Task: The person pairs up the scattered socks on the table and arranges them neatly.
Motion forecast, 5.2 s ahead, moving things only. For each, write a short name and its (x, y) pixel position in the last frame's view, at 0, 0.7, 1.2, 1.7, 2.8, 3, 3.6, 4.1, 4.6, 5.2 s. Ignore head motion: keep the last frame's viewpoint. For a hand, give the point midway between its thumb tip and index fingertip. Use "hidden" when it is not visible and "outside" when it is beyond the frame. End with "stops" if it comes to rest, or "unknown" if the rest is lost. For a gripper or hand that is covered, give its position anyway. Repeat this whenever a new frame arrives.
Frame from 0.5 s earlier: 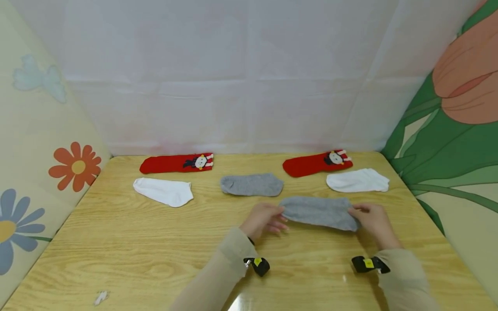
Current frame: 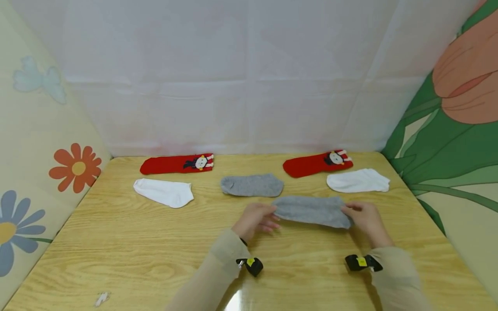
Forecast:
gray ankle sock: (313, 211) (301, 208) (293, 205) (284, 201) (271, 194) (269, 192) (260, 186) (255, 183) stops
left hand: (281, 211) (268, 210) (260, 207) (251, 203) (239, 193) (237, 191) (228, 184) (224, 181) (224, 183) (221, 188)
right hand: (349, 207) (338, 205) (329, 203) (320, 198) (306, 190) (305, 188) (294, 182) (288, 177) (284, 178) (284, 181)

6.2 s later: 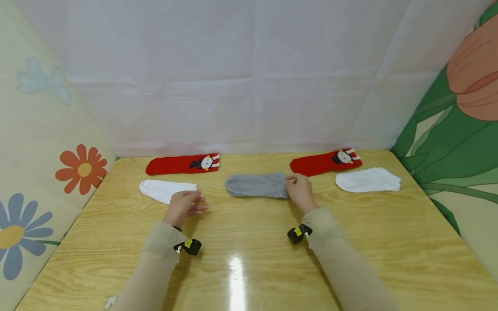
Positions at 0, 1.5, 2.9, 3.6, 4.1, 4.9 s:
left hand: (200, 194) (166, 201) (147, 199) (134, 192) (133, 186) (137, 185)
right hand: (289, 182) (246, 192) (221, 197) (206, 198) (199, 202) (196, 196)

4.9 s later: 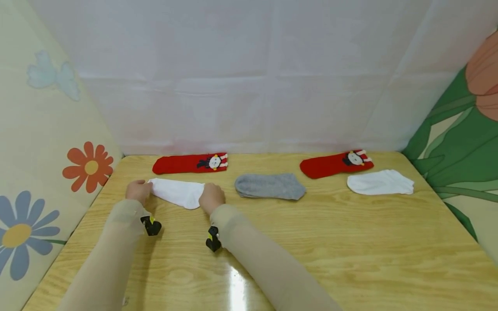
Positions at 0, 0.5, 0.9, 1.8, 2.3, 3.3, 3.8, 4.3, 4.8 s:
white ankle sock: (179, 193) (179, 194) (177, 197) (176, 203) (181, 207) (188, 213) (197, 215) (205, 216) (213, 218)
left hand: (144, 184) (150, 186) (144, 190) (137, 200) (140, 205) (145, 212) (155, 215) (164, 217) (173, 219)
right hand: (205, 196) (205, 196) (207, 199) (209, 202) (215, 206) (222, 212) (231, 213) (239, 213) (248, 213)

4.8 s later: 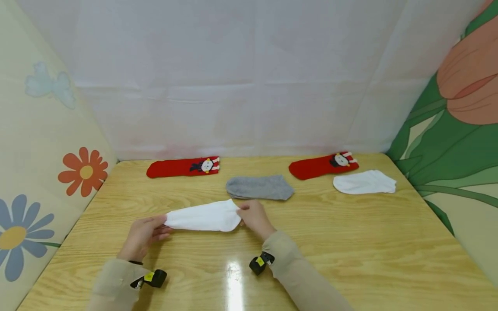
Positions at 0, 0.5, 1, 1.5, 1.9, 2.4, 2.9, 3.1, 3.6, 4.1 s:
white ankle sock: (204, 218) (213, 217) (223, 218) (230, 218) (239, 218) (249, 218) (263, 216) (267, 215) (272, 214) (277, 210)
left hand: (165, 219) (172, 218) (183, 220) (189, 220) (197, 219) (208, 217) (220, 212) (225, 211) (229, 210) (221, 208)
right hand: (238, 213) (246, 212) (255, 212) (262, 213) (269, 214) (280, 216) (291, 214) (294, 213) (298, 212) (313, 209)

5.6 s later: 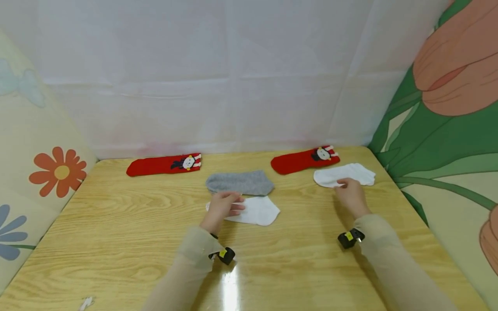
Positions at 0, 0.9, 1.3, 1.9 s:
left hand: (241, 196) (266, 196) (278, 194) (292, 188)
right hand: (341, 186) (354, 178) (357, 174) (364, 172)

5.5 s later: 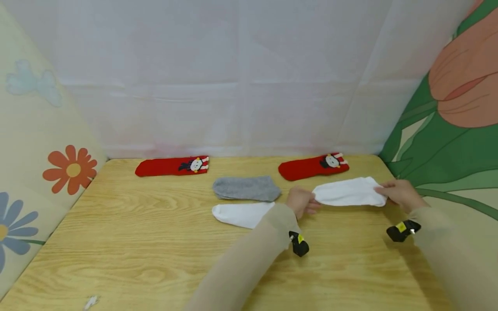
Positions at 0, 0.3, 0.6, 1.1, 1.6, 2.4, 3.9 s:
white ankle sock: (350, 193) (349, 194) (348, 197) (347, 200) (345, 205) (336, 213) (303, 218)
left hand: (320, 197) (318, 199) (316, 200) (313, 202) (310, 204) (299, 211) (264, 217)

